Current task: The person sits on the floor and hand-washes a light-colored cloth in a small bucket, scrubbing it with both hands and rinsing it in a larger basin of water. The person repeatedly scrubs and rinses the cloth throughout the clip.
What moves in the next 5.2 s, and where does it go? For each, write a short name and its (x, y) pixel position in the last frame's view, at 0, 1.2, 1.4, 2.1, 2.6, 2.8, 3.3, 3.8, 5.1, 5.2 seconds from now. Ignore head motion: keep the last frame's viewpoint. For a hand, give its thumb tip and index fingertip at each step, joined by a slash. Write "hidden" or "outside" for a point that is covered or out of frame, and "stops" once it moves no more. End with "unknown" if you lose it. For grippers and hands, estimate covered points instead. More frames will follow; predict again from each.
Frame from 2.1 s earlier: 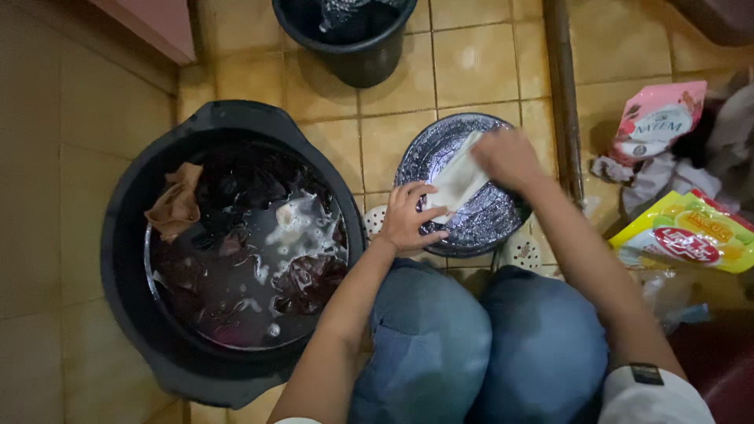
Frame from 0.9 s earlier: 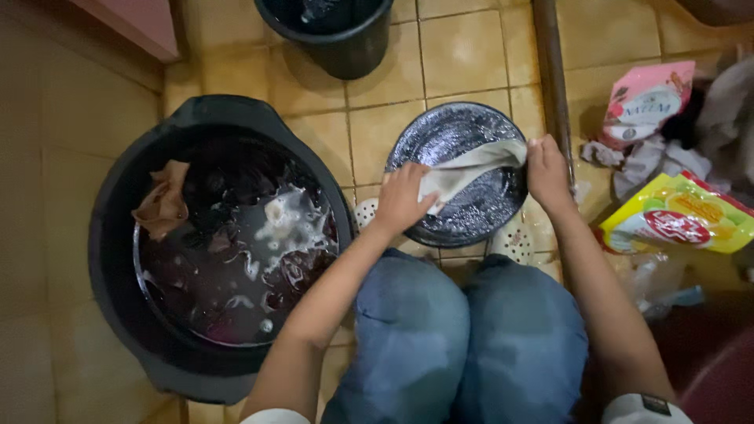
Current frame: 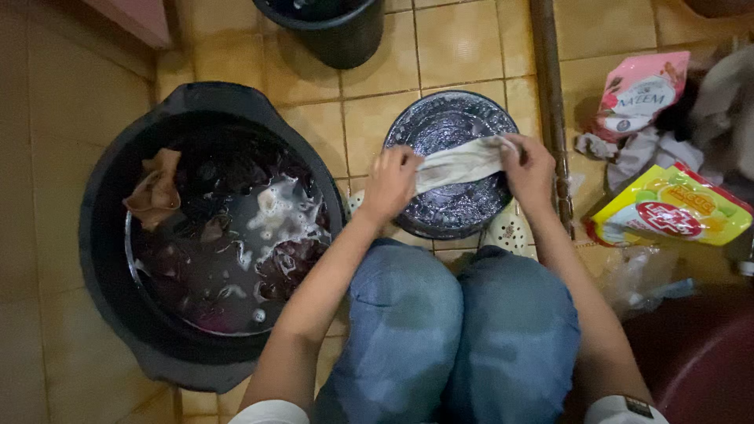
white sock-like cloth: (459, 165) (427, 160) (432, 153) (458, 149) (450, 161) (454, 166) (462, 177) stops
yellow Lifebuoy soap pouch: (672, 211) (672, 211) (672, 211) (672, 211) (672, 214) (637, 218) (626, 179) (535, 203) (495, 203) (494, 202)
left hand: (413, 179)/(422, 160) (433, 213)/(437, 184) (435, 214)/(440, 182) (432, 205)/(437, 178) (410, 200)/(407, 184) (423, 210)/(413, 193) (531, 188)/(542, 140) (502, 166)/(492, 157) (475, 166)/(468, 181) (473, 165)/(467, 179)
right hand: (505, 147)/(505, 136) (440, 156)/(444, 155) (460, 149)/(461, 145) (516, 129)/(524, 128) (670, 215)/(719, 222) (635, 208)/(645, 204) (634, 158)/(628, 148) (585, 174)/(586, 168) (485, 170)/(486, 180) (485, 167)/(485, 178)

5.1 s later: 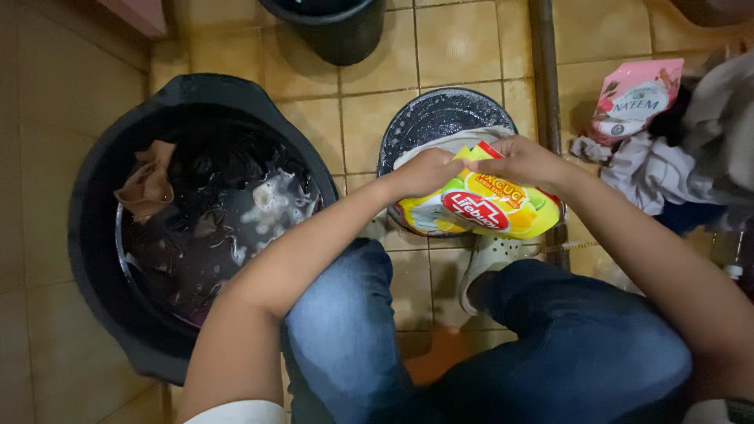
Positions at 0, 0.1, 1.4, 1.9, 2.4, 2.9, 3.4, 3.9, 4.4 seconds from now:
white sock-like cloth: (454, 140) (454, 140) (445, 146) (404, 140) (411, 135) (411, 129) (437, 135) (427, 134) (387, 146)
yellow Lifebuoy soap pouch: (481, 200) (478, 197) (441, 168) stops
left hand: (464, 163)/(457, 179) (461, 162)/(456, 177) (408, 164)/(408, 157) (403, 170)/(396, 164) (401, 166)/(394, 160) (403, 157)/(389, 149) (406, 160)/(400, 156) (380, 154)/(362, 128) (403, 180)/(375, 132)
right hand: (473, 167)/(473, 177) (473, 164)/(473, 175) (495, 158)/(507, 138) (423, 167)/(426, 168) (453, 136)/(459, 138) (456, 115)/(469, 115) (480, 136)/(483, 132) (515, 114)/(500, 109) (407, 166)/(410, 165)

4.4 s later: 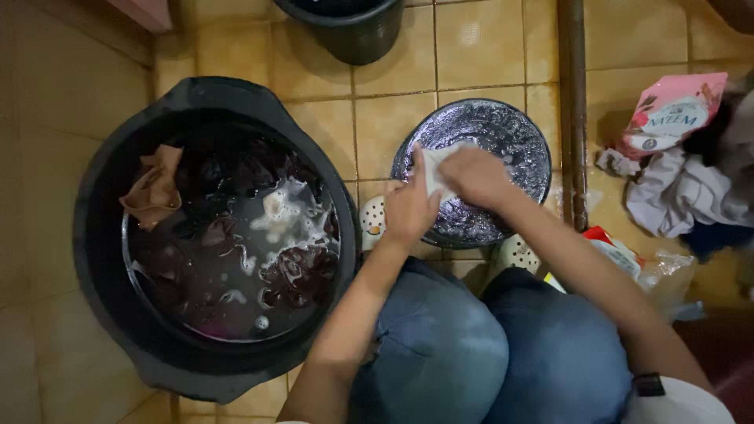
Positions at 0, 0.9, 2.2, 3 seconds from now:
white sock-like cloth: (439, 172) (434, 176) (466, 160) (445, 157)
left hand: (439, 195)/(413, 146) (441, 204)/(404, 151) (422, 203)/(443, 185) (462, 200)/(449, 165)
right hand: (444, 181)/(446, 180) (447, 177)/(446, 173) (509, 142)/(523, 136) (456, 148)/(462, 140)

